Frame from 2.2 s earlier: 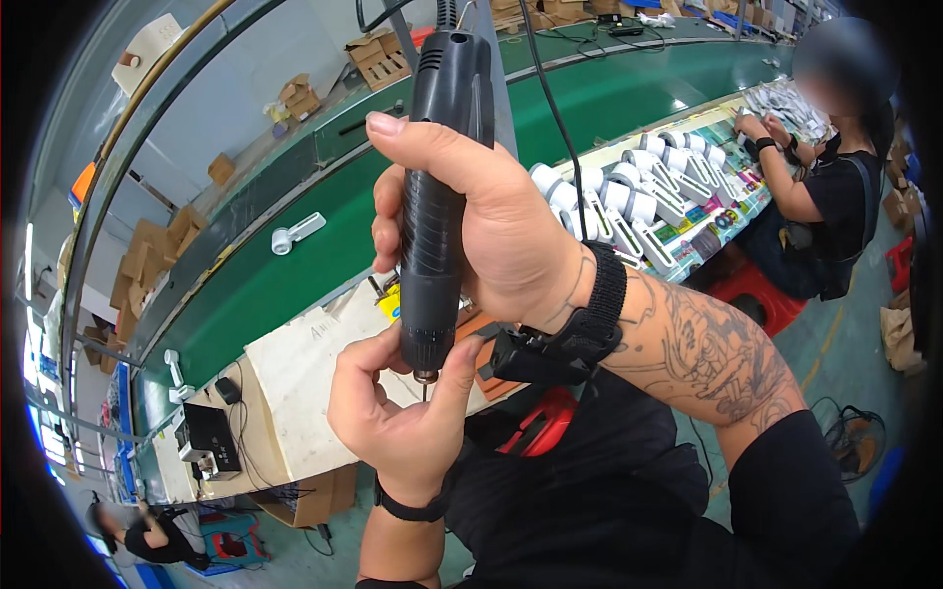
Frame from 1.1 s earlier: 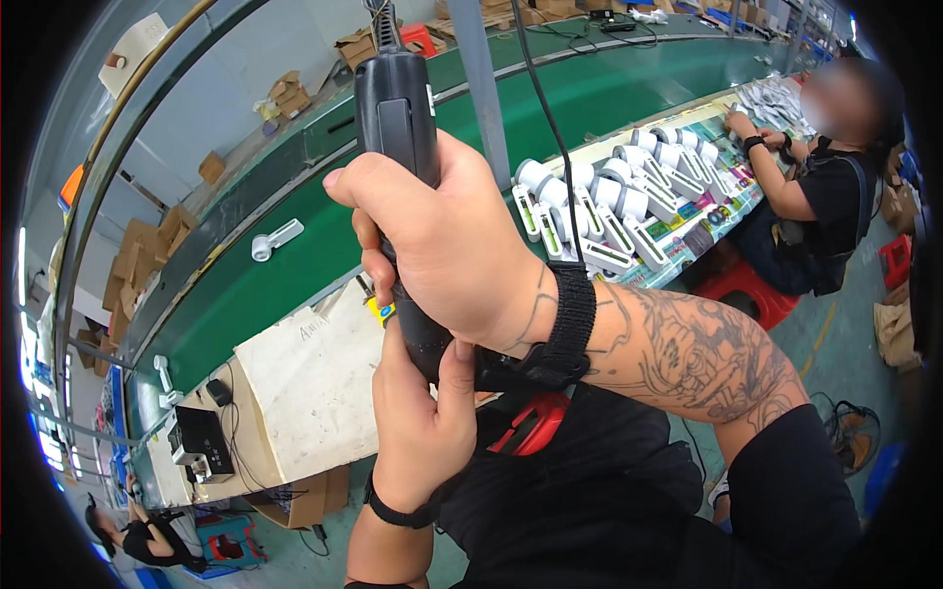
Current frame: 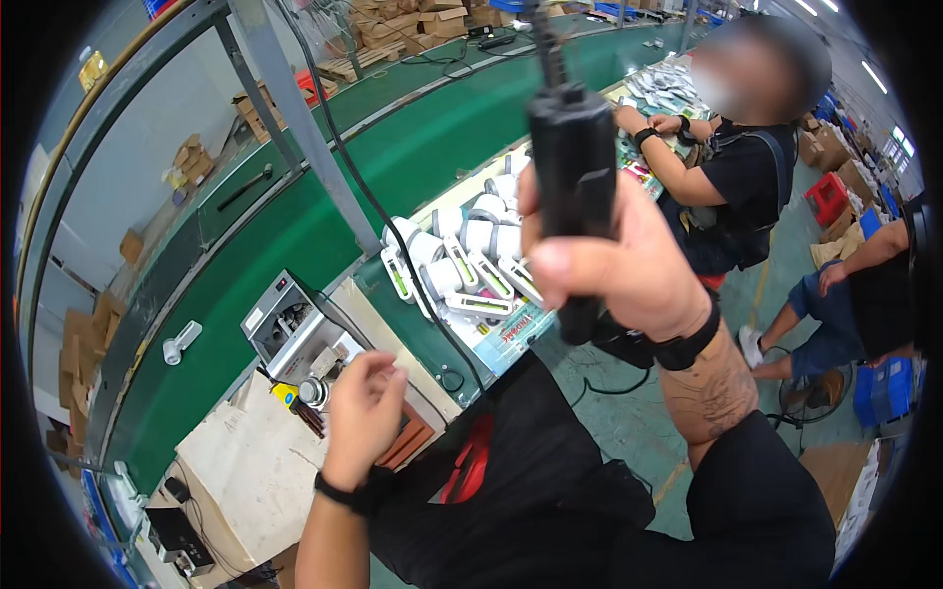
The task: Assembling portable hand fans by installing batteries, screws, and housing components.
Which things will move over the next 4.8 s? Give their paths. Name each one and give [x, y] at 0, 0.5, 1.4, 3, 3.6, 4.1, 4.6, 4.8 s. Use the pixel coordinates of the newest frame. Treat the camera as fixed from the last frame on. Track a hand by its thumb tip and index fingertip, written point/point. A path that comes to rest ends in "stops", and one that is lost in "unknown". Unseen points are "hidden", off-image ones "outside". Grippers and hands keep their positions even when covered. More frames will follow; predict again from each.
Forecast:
black electric screwdriver: [576, 206] [588, 192] [368, 336] [273, 347] [295, 360] [310, 371] [260, 355] [267, 356]
left hand: [401, 375]/[392, 363] [403, 257]/[383, 268] [364, 433]/[366, 430] [379, 424]/[355, 411] stops
right hand: [525, 277]/[515, 217] [584, 278]/[549, 203] [357, 432]/[338, 284] [262, 363]/[278, 311] [283, 393]/[308, 335] [298, 414]/[317, 350] [245, 383]/[268, 334] [250, 391]/[273, 343]

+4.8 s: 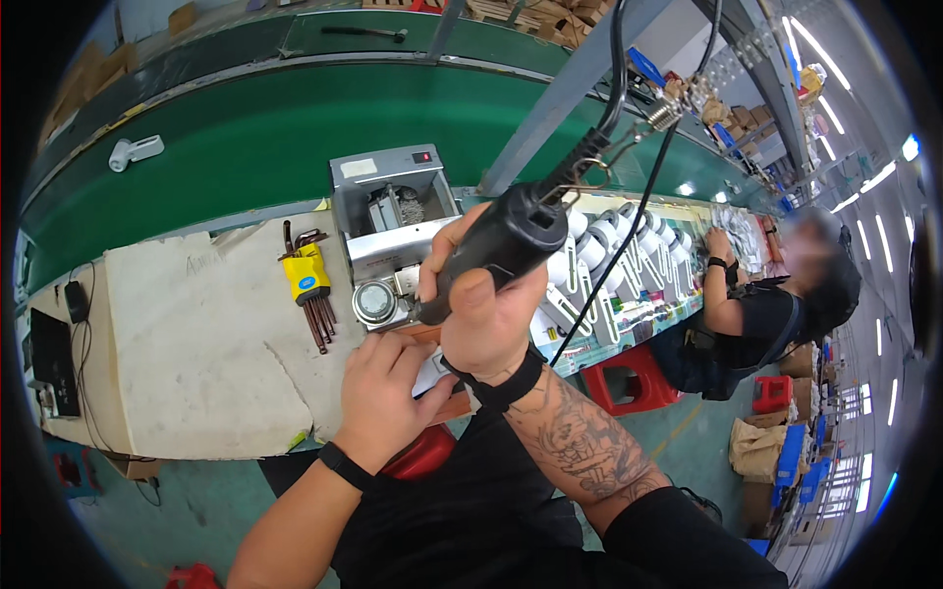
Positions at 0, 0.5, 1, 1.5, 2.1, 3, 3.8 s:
black electric screwdriver: [491, 255] [584, 327] [556, 341] [559, 348] [762, 366] [690, 356] [672, 356]
white handheld fan: [433, 370] [438, 365] [435, 369] [439, 374] [397, 338] [260, 332] [201, 343]
left hand: [454, 384]/[437, 355] [451, 385]/[437, 354] [449, 384]/[439, 353] [450, 385]/[441, 352] [450, 402]/[425, 367] [241, 396]/[360, 371] [229, 471]/[306, 529]
right hand: [464, 297]/[466, 233] [602, 386]/[564, 292] [550, 413]/[534, 315] [557, 425]/[535, 322] [797, 431]/[761, 268] [666, 400]/[660, 304] [649, 390]/[641, 322]

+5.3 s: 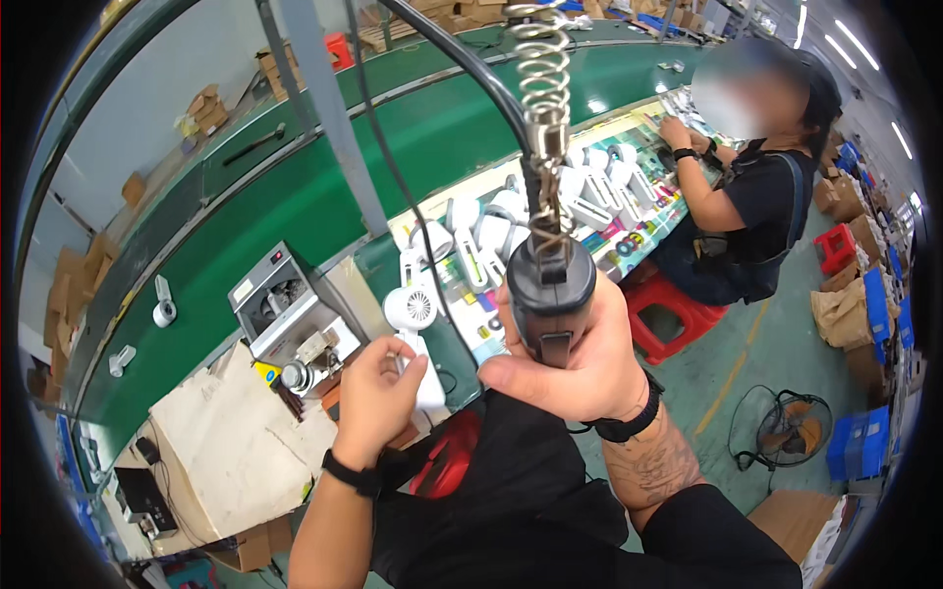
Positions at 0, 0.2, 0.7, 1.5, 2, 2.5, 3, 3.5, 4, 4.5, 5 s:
black electric screwdriver: [551, 302] [433, 365] [329, 358] [256, 335] [258, 333] [255, 331] [302, 331] [317, 337] [322, 343] [315, 327] [308, 343]
white handheld fan: [414, 336] [383, 405] [368, 424] [355, 416] [357, 401] [366, 408] [369, 399] [368, 400] [369, 403] [373, 401] [367, 406]
left hand: [424, 361]/[415, 361] [382, 434]/[375, 414] [363, 441]/[368, 411] [355, 423]/[352, 407] [353, 421]/[353, 409] [374, 429]/[358, 409] stops
right hand: [495, 380]/[497, 282] [402, 432]/[397, 372] [297, 421]/[338, 294] [239, 372]/[262, 320] [238, 379]/[274, 276] [242, 374]/[263, 296] [277, 374]/[315, 295] [295, 379]/[315, 312] [295, 400]/[317, 339] [294, 368]/[318, 317] [297, 405]/[316, 305]

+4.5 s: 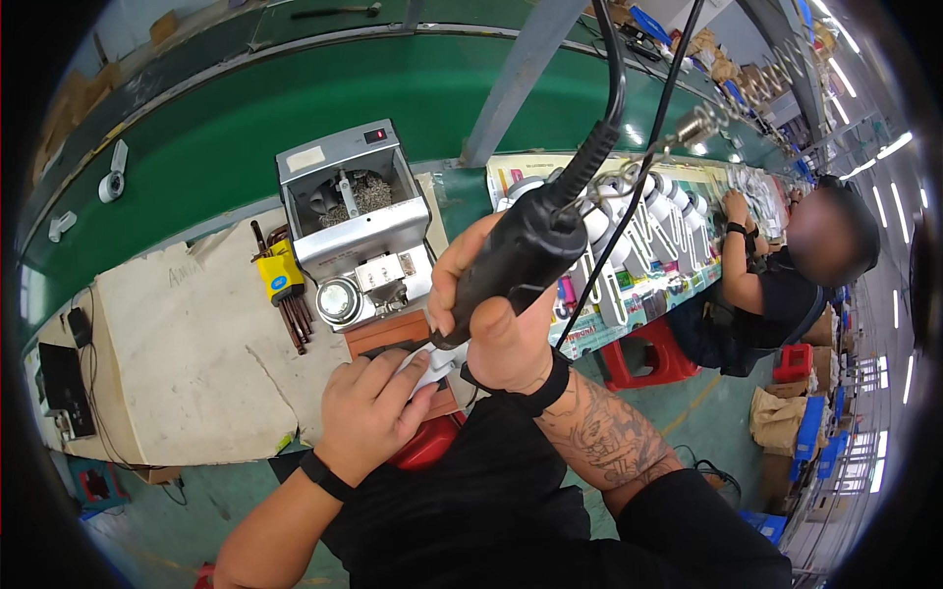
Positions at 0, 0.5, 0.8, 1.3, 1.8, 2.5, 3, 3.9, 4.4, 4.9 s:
black electric screwdriver: [511, 268] [498, 299] [516, 281] [592, 297] [755, 323] [718, 412] [724, 490] [638, 459] [611, 486] [553, 434]
white handheld fan: [439, 362] [432, 368] [439, 365] [439, 366] [456, 363] [510, 403] [492, 449] [376, 397] [378, 438] [345, 425]
left hand: [428, 394]/[429, 362] [430, 395]/[429, 365] [433, 396]/[431, 364] [432, 397]/[434, 364] [439, 407]/[438, 368] [462, 442]/[459, 436] [469, 480]/[442, 485] [412, 468]/[352, 427] [403, 514]/[363, 445] [346, 493]/[330, 443]
right hand: [496, 330]/[477, 246] [464, 387]/[497, 231] [500, 350]/[469, 224] [561, 368]/[511, 248] [772, 419]/[685, 287] [546, 458]/[579, 314] [536, 508]/[602, 356] [478, 495]/[513, 335] [460, 492]/[502, 357] [421, 467]/[482, 328]

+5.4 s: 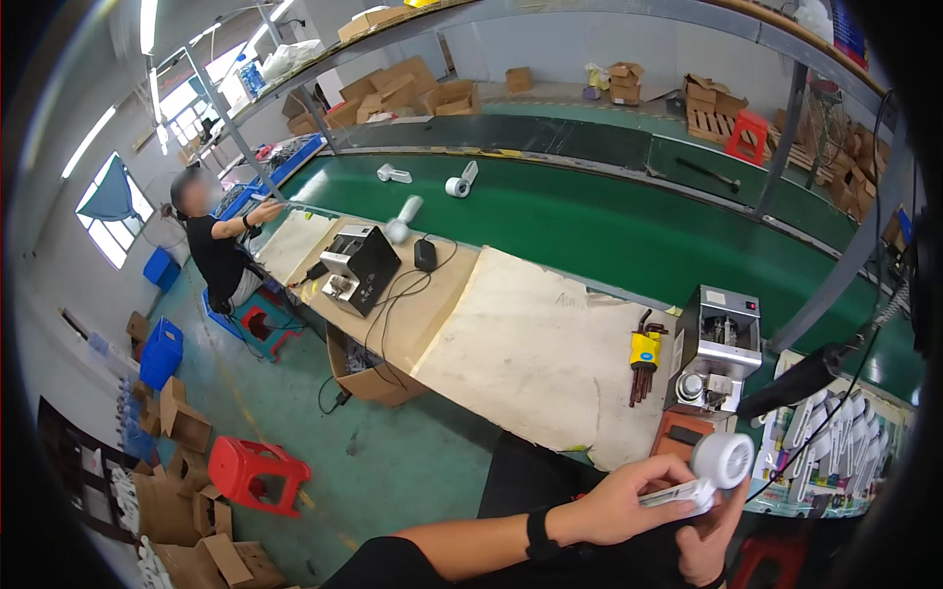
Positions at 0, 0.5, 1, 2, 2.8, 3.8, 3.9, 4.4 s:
white handheld fan: [700, 479] [728, 514] hidden hidden hidden hidden hidden hidden
white handheld fan: [402, 221] [402, 221] [402, 221] [543, 324] [711, 411] [548, 424] [544, 421] [567, 437]
left hand: [694, 509]/[700, 489] [683, 521]/[696, 485] [553, 275]/[550, 269] [510, 360]/[524, 361] [632, 450]/[653, 423] [505, 419]/[533, 427] [502, 413]/[528, 420] [519, 443]/[531, 449]
right hand: [692, 533]/[747, 461] [729, 538]/[786, 497] unknown

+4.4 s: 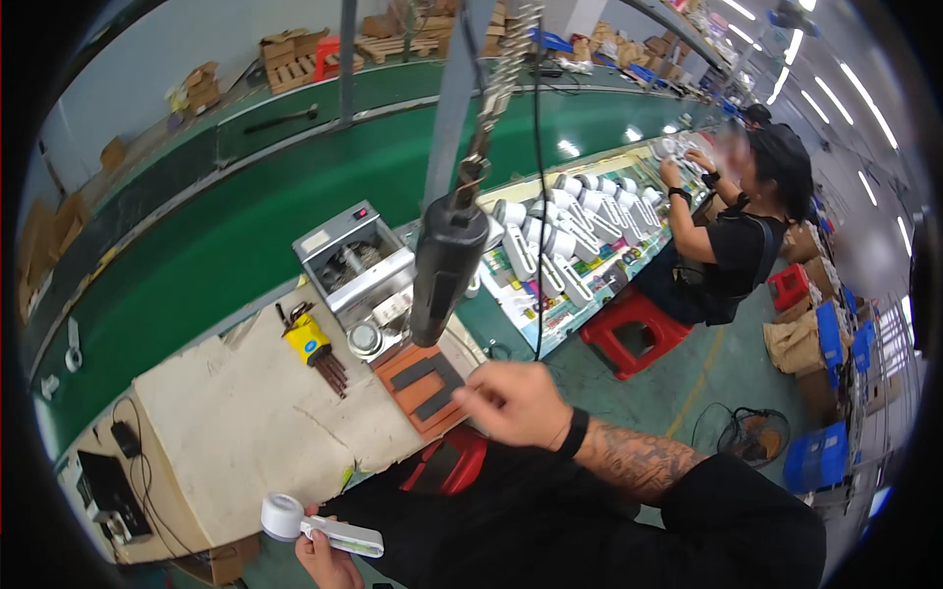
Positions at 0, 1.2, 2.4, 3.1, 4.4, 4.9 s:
white handheld fan: [314, 527] [207, 431] [80, 382] [213, 473] [193, 515] [218, 525]
white handheld fan: hidden [105, 317] [110, 356] [252, 441] [243, 408] [243, 408]
left hand: [316, 535]/[330, 525] [239, 428]/[232, 422] [90, 395]/[89, 370] [221, 473]/[225, 461] [187, 511]/[201, 479] [215, 539]/[237, 485]

